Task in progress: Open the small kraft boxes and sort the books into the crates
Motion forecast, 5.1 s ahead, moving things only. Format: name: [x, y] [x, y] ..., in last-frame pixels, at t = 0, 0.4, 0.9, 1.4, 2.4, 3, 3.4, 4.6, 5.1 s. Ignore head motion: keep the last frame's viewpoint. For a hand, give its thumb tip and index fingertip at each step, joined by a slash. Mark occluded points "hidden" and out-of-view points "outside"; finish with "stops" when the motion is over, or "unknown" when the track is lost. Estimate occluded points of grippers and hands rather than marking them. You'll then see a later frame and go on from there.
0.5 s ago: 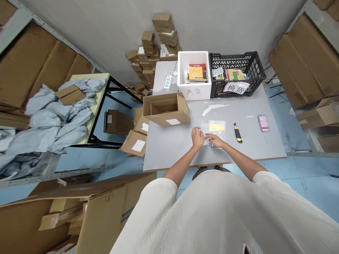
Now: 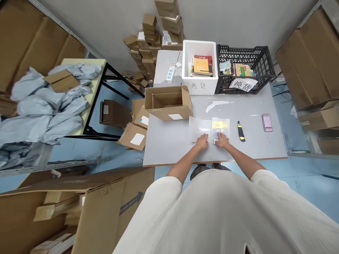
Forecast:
yellow and blue picture book: [221, 130] [221, 130] [221, 130] [215, 127] [210, 135] [211, 134] [211, 134] [231, 131] [219, 131]
white foam wrapping sheet: [207, 130] [204, 131] [203, 130] [196, 133] [184, 136] [184, 136] [184, 136] [193, 137] [198, 133]
left hand: [207, 142]/[208, 135] [205, 146]/[207, 138] [204, 147]/[207, 139] [197, 147]/[198, 142] [204, 147]/[204, 140] [208, 144]/[206, 136] [208, 144]/[206, 136] [212, 135]/[212, 135] [207, 131]/[205, 130]
right hand: [216, 141]/[217, 134] [210, 138]/[217, 132] [214, 138]/[217, 132] [218, 131]/[217, 130] [218, 141]/[218, 134] [218, 139]/[218, 135] [214, 135]/[215, 135] [237, 130]/[235, 130] [225, 131]/[226, 126]

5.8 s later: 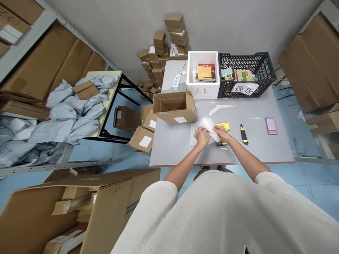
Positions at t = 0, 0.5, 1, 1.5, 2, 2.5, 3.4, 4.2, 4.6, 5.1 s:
white foam wrapping sheet: [206, 129] [204, 131] [190, 128] [173, 102] [172, 98] [175, 102] stops
left hand: [210, 133]/[209, 134] [201, 133]/[205, 126] [183, 131]/[189, 124] [166, 107]/[167, 103] [163, 98]/[167, 95] [163, 106]/[168, 103] [208, 125]/[214, 122] [220, 144]/[220, 140] [220, 146]/[219, 140] [221, 141]/[219, 138]
right hand: [211, 127]/[210, 128] [208, 132]/[205, 130] [188, 130]/[190, 128] [172, 101]/[172, 101] [175, 94]/[174, 94] [182, 104]/[178, 99] [221, 120]/[217, 118] [228, 139]/[227, 135] [228, 139]/[226, 137] [223, 138]/[227, 136]

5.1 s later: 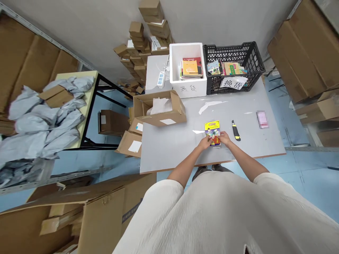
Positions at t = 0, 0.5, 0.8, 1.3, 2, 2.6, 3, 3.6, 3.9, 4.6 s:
yellow and blue picture book: [213, 133] [205, 130] [208, 132] [209, 130] [206, 129] [209, 119] [219, 110] [232, 82] [234, 74] [243, 67]
left hand: [213, 140]/[212, 137] [206, 128]/[205, 127] [204, 129]/[203, 127] [205, 128]/[201, 125] [200, 125]/[199, 124] [205, 125]/[203, 123] [215, 123]/[212, 121] [229, 93]/[225, 93] [229, 86]/[225, 84] [228, 96]/[224, 94]
right hand: [216, 137]/[219, 134] [207, 139]/[205, 135] [214, 131]/[214, 128] [212, 130]/[215, 129] [215, 133]/[215, 126] [215, 128]/[217, 129] [225, 119]/[226, 120] [240, 90]/[241, 92] [242, 85]/[244, 84] [234, 98]/[235, 96]

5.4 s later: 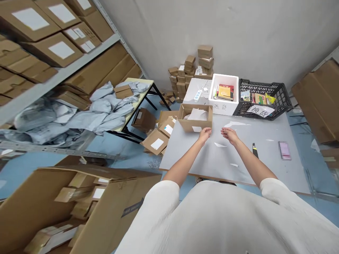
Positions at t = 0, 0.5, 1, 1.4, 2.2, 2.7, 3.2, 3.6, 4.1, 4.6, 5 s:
open long kraft box: [195, 119] [195, 119] [199, 119] [198, 121] [144, 123] stops
left hand: [213, 131]/[211, 129] [185, 129]/[179, 124] [187, 127]/[183, 120] [185, 131]/[179, 124] [148, 138]/[143, 129] [155, 144]/[153, 136] [156, 161]/[153, 153] [134, 183]/[130, 176] [90, 228]/[87, 218] [71, 242]/[68, 235] [65, 240]/[63, 234]
right hand: [222, 130]/[223, 129] [211, 130]/[213, 124] [210, 127]/[211, 124] [205, 129]/[206, 125] [160, 128]/[168, 119] [172, 136]/[173, 132] [169, 152]/[169, 151] [146, 172]/[147, 169] [102, 213]/[108, 207] [72, 225]/[80, 218] [77, 211]/[78, 210]

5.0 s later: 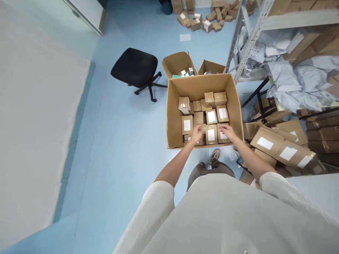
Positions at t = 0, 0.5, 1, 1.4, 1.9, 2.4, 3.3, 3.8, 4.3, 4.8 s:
small sealed kraft box with white label: [211, 116] [211, 116] [211, 116] [211, 116] [214, 112] [250, 116] [295, 197] [302, 206] stops
left hand: [202, 131]/[203, 126] [199, 129]/[201, 126] [203, 129]/[204, 126] [203, 129]/[204, 126] [207, 119]/[207, 119] [239, 125]/[241, 122] [286, 194]/[286, 191] [277, 162]/[276, 158] [220, 124]/[222, 122] [207, 123]/[208, 121]
right hand: [220, 129]/[219, 127] [214, 128]/[213, 125] [207, 124]/[212, 120] [207, 122]/[211, 117] [213, 118]/[219, 114] [251, 129]/[256, 122] [292, 207]/[293, 204] [286, 174]/[289, 168] [230, 128]/[231, 123] [217, 124]/[222, 121]

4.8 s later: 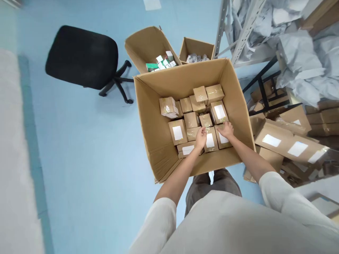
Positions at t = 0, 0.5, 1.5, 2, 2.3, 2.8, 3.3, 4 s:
small sealed kraft box with white label: [219, 112] [218, 111] [215, 115] [298, 137] [335, 185] [335, 218] outside outside
right hand: [217, 128]/[222, 123] [215, 123]/[220, 118] [215, 130]/[224, 118] [270, 150]/[302, 142] [297, 182]/[322, 183] [301, 207]/[309, 205] [306, 215]/[319, 209] [289, 175]/[291, 165]

